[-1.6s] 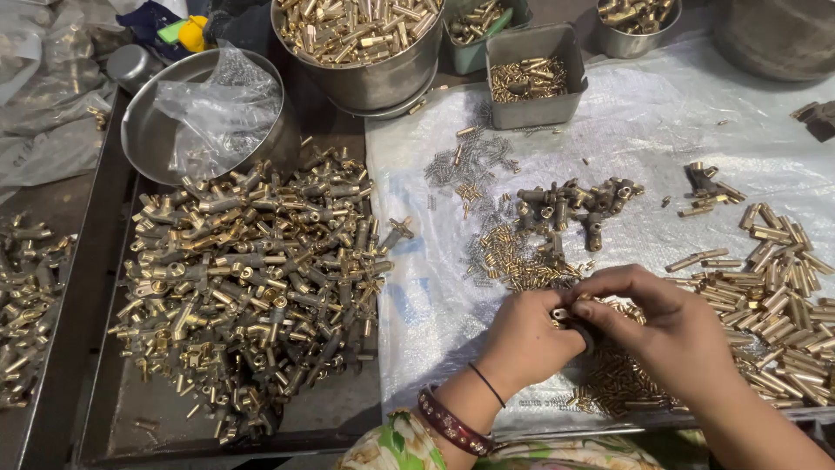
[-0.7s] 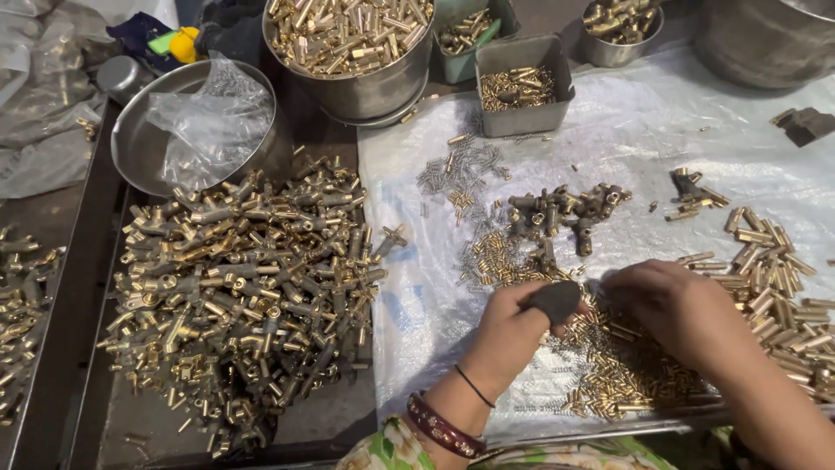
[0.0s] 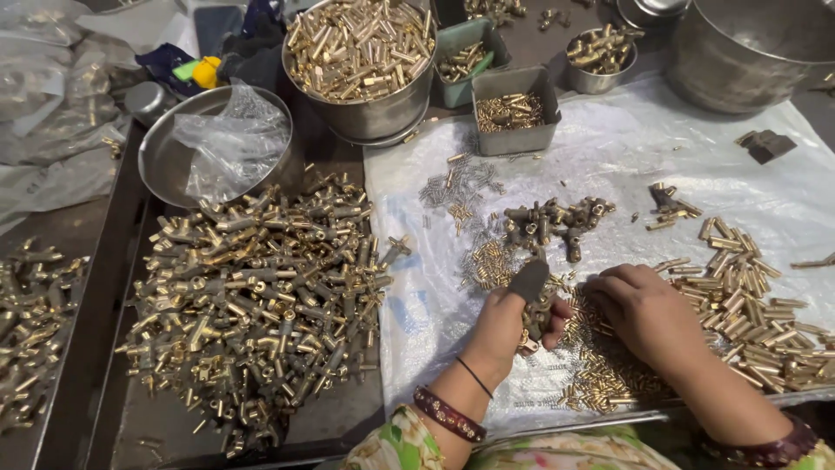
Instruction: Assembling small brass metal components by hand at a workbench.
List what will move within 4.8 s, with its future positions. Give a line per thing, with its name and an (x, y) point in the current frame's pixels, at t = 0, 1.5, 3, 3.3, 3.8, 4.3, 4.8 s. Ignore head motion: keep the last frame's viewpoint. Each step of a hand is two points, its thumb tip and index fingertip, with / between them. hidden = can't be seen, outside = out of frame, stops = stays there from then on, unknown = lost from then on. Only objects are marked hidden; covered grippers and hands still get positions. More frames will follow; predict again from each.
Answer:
brass valve body: hidden hidden (476, 283) (496, 304) (527, 327) (522, 305) (525, 311)
left hand: (536, 274)/(560, 311) (295, 276)/(281, 241) (482, 302)/(498, 276) (497, 324)/(510, 305) (534, 346)/(549, 336) (525, 328)/(539, 306) (538, 324)/(543, 316)
right hand: (598, 300)/(592, 284) (651, 246)/(650, 237) (562, 302)/(543, 273) (553, 302)/(543, 280) (558, 283)/(550, 269) (557, 296)/(546, 283) (582, 276)/(565, 256)

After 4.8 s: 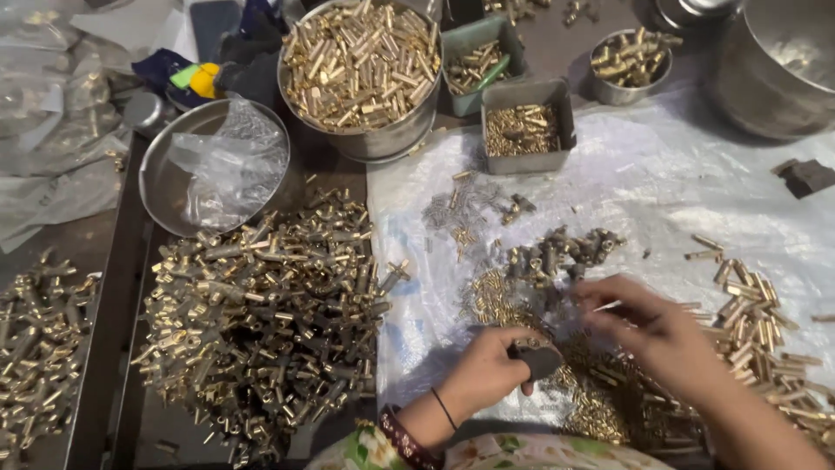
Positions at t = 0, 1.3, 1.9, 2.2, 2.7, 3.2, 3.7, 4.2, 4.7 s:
brass valve body: (532, 346) (528, 320) (542, 339) (546, 349) hidden hidden hidden hidden hidden
brass valve body: hidden hidden hidden hidden (560, 301) (515, 304) (521, 303) (530, 327) (545, 340)
left hand: (544, 363)/(551, 353) (528, 293)/(545, 310) (534, 316)/(554, 324) (545, 313)/(563, 334) (553, 320)/(566, 310) (527, 311)/(538, 308) (523, 324)/(539, 304) (538, 349)/(557, 329) (550, 361)/(568, 331)
right hand: (593, 321)/(577, 296) (587, 345)/(574, 320) (569, 339)/(565, 324) (581, 327)/(579, 319) (594, 310)/(584, 290) (560, 371)/(557, 340) (632, 297)/(632, 284) (568, 332)/(571, 310) (570, 344)/(569, 331)

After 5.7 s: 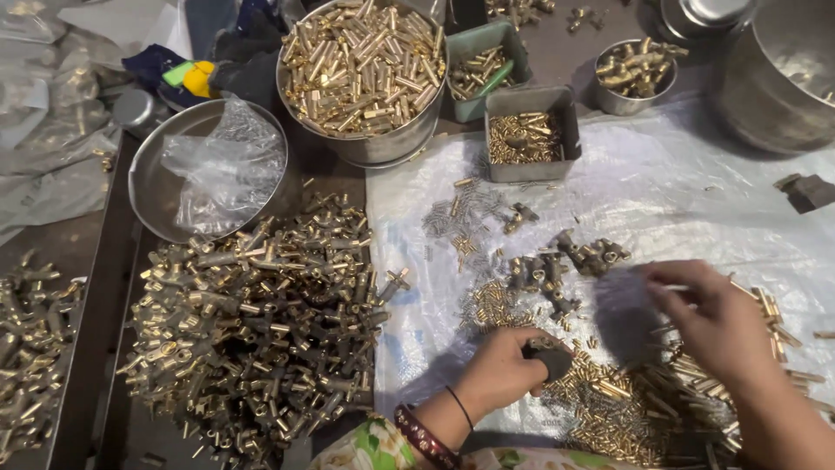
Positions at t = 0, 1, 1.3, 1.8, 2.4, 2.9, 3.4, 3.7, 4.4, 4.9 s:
brass valve body: (541, 346) (553, 342) (520, 346) (523, 346) (525, 357) (536, 360) (532, 355) (530, 371) hidden hidden
left hand: (546, 369)/(565, 353) (546, 349)/(551, 350) (525, 314)/(541, 342) (516, 302)/(541, 332) (526, 325)/(544, 345) (534, 326)/(551, 343) (526, 309)/(544, 335) (533, 346)/(549, 356) (523, 346)/(524, 318) (508, 331)/(520, 320)
right hand: (650, 296)/(640, 276) (561, 363)/(553, 316) (593, 322)/(587, 303) (565, 342)/(557, 323) (550, 361)/(552, 341) (561, 355)/(558, 341) (559, 354)/(559, 339) (556, 373)/(556, 357) (564, 303)/(559, 286) (538, 343)/(543, 327)

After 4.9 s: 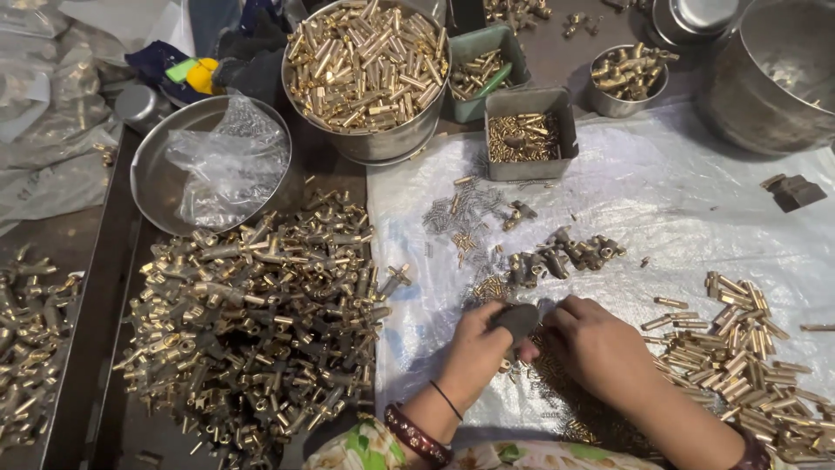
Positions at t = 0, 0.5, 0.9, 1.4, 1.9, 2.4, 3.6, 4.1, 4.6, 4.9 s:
brass valve body: (514, 321) (541, 340) (531, 339) (548, 342) (552, 353) (548, 354) (514, 356) (518, 369) (447, 317) (199, 276)
left hand: (518, 327)/(529, 317) (548, 362)/(549, 335) (533, 360)/(549, 338) (546, 369)/(555, 349) (562, 376)/(565, 360) (563, 377)/(566, 368) (514, 306)/(535, 335) (522, 328)/(541, 340) (444, 311)/(457, 275) (226, 259)/(189, 252)
right hand: (547, 340)/(553, 324) (577, 357)/(561, 328) (671, 300)/(668, 281) (587, 343)/(577, 328) (577, 345)/(563, 343) (572, 346)/(558, 315) (558, 341)/(556, 322) (546, 359)/(548, 342) (564, 354)/(563, 340) (588, 342)/(580, 327)

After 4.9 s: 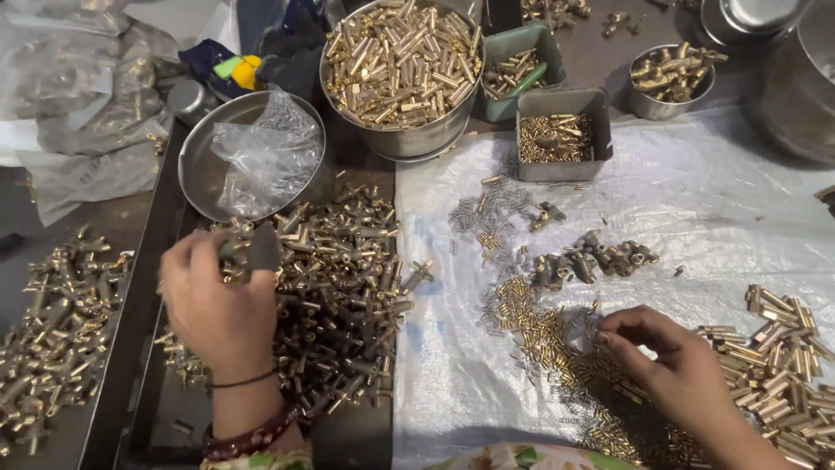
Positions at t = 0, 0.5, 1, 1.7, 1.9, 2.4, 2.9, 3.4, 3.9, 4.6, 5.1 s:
brass valve body: (235, 256) (275, 270) stops
bunch of dark brass valve bodies: (592, 262) (592, 262) (603, 257) (684, 263) (699, 284) stops
brass valve body: (545, 215) (545, 215) (545, 215) (543, 234) (544, 239) (550, 315) (582, 323) (598, 337) (594, 340) (536, 320) (540, 329)
left hand: (260, 242)/(227, 233) (219, 259)/(205, 235) (386, 262)/(404, 221) (543, 273)/(573, 261) (541, 264)/(553, 263) (543, 340)/(562, 320) (585, 351)/(598, 331) (591, 370)/(610, 352) (595, 368)/(607, 353) (540, 292)/(553, 318) (533, 299)/(554, 323)
right hand: (613, 346)/(606, 331) (621, 346)/(620, 331) (589, 262)/(587, 227) (659, 279)/(655, 261) (648, 298)/(645, 269) (576, 307)/(568, 281) (632, 329)/(628, 311) (749, 282)/(754, 267) (619, 326)/(609, 323) (585, 317)/(583, 296) (570, 335)/(569, 317)

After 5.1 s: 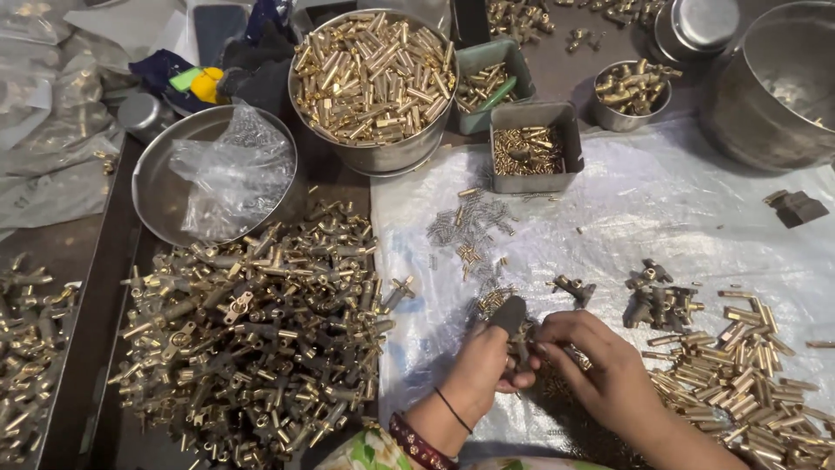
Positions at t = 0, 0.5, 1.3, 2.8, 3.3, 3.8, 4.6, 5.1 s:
brass valve body: (521, 347) (525, 364) (530, 361) hidden hidden hidden hidden hidden
brass valve body: (574, 290) (574, 290) (574, 290) (525, 326) (526, 341) (539, 355) (545, 348) (556, 361)
left hand: (512, 316)/(533, 339) (518, 344)/(533, 352) (522, 334)/(536, 349) (528, 357)/(534, 320) (527, 361)/(544, 347) (547, 377)/(562, 356) (547, 375)/(566, 354) (553, 387)/(565, 374)
right hand: (551, 353)/(549, 335) (548, 365)/(549, 350) (550, 358)/(553, 345) (561, 323)/(555, 314) (567, 350)/(563, 329) (566, 359)/(564, 342) (644, 315)/(636, 303) (579, 358)/(566, 341)

